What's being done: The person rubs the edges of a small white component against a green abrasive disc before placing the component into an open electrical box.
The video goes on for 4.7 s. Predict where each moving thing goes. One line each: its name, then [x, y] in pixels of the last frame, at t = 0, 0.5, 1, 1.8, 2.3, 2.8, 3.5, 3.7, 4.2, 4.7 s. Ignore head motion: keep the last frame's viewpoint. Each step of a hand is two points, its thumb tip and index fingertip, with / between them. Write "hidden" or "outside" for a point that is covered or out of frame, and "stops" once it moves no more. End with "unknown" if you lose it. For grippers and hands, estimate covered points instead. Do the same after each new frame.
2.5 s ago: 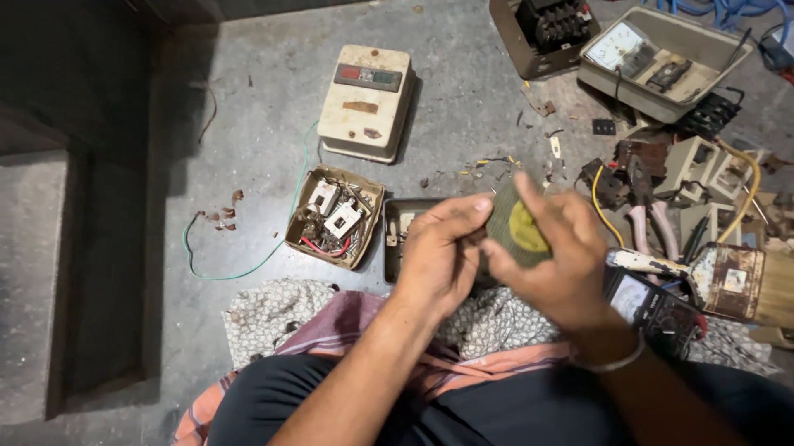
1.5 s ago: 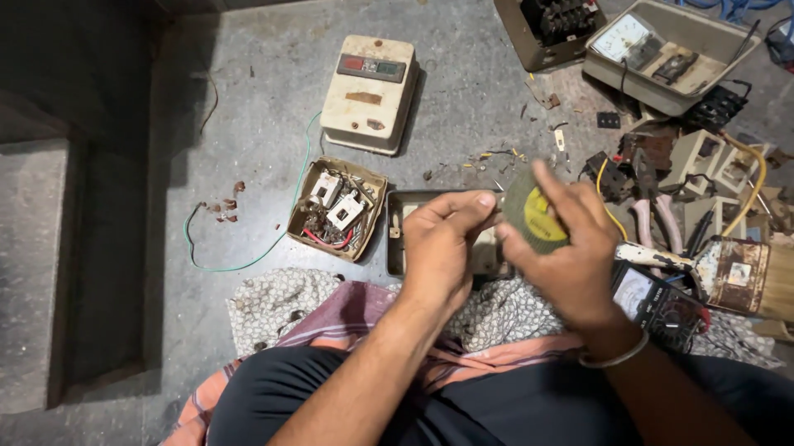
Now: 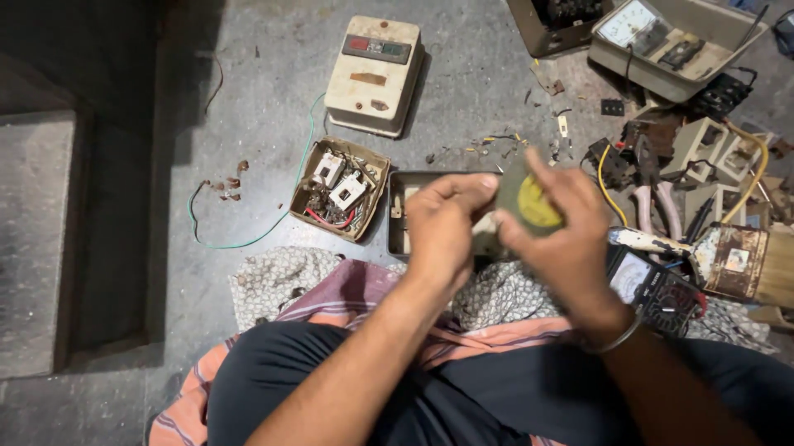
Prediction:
green abrasive disc with yellow label: [536, 198] [521, 213] [529, 214] [539, 193] [543, 197] [552, 192] [535, 213] [541, 212] [544, 212] [538, 217]
small white contact component: [498, 183] [490, 176] [492, 177] [501, 193] [505, 192] [513, 206] [502, 195] [505, 198] [508, 198] [503, 202]
left hand: [481, 181]/[487, 175] [482, 176]/[488, 174] [470, 173]/[477, 172] [494, 190]/[498, 193] [499, 191]/[502, 190] [505, 204]/[506, 203] [496, 198]/[499, 199] [503, 206]/[506, 204] [504, 207]/[507, 207] [494, 214]/[503, 208]
right hand: [499, 215]/[529, 151] [490, 228]/[518, 164] [494, 231]/[524, 162] [525, 169]/[547, 157] [524, 177]/[553, 164] [531, 177]/[563, 164] [522, 182]/[562, 169] [524, 191]/[553, 179] [524, 191]/[555, 178] [520, 200]/[551, 187]

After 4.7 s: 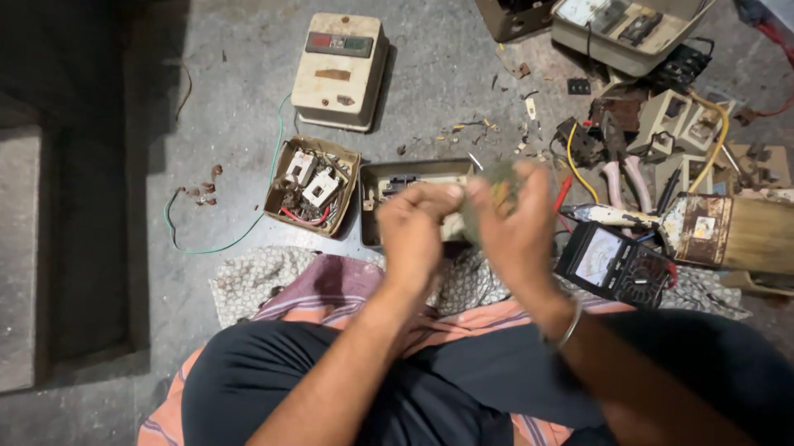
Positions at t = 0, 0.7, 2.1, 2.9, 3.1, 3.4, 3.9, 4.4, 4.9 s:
green abrasive disc with yellow label: [498, 201] [533, 182] [504, 190] [518, 179] [514, 186] [523, 180] [542, 179] [507, 196] [506, 193]
small white contact component: [464, 188] [447, 173] [462, 198] [482, 210] [474, 205] [485, 210] [463, 203] [463, 197] [467, 204]
left hand: [457, 201]/[465, 195] [432, 177]/[440, 179] [446, 199]/[453, 201] [474, 210]/[477, 211] [469, 201]/[473, 206] [471, 209]/[477, 210] [448, 196]/[453, 203] [452, 197]/[456, 199] [458, 200]/[460, 202]
right hand: [477, 185]/[509, 169] [536, 154]/[543, 148] [496, 165]/[511, 151] [507, 156]/[523, 150] [507, 159]/[526, 152] [509, 158]/[530, 150] [527, 153]/[545, 146] [495, 172]/[518, 159] [493, 166]/[512, 157]

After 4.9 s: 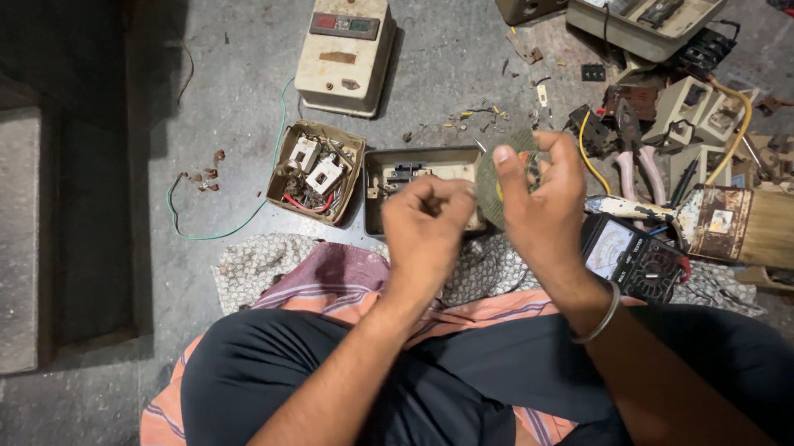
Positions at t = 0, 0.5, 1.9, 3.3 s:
green abrasive disc with yellow label: [514, 180] [513, 180] [504, 194] [494, 204]
right hand: [501, 152]/[522, 142] [506, 151]/[528, 141] [493, 170]/[507, 164] [484, 177]/[494, 168]

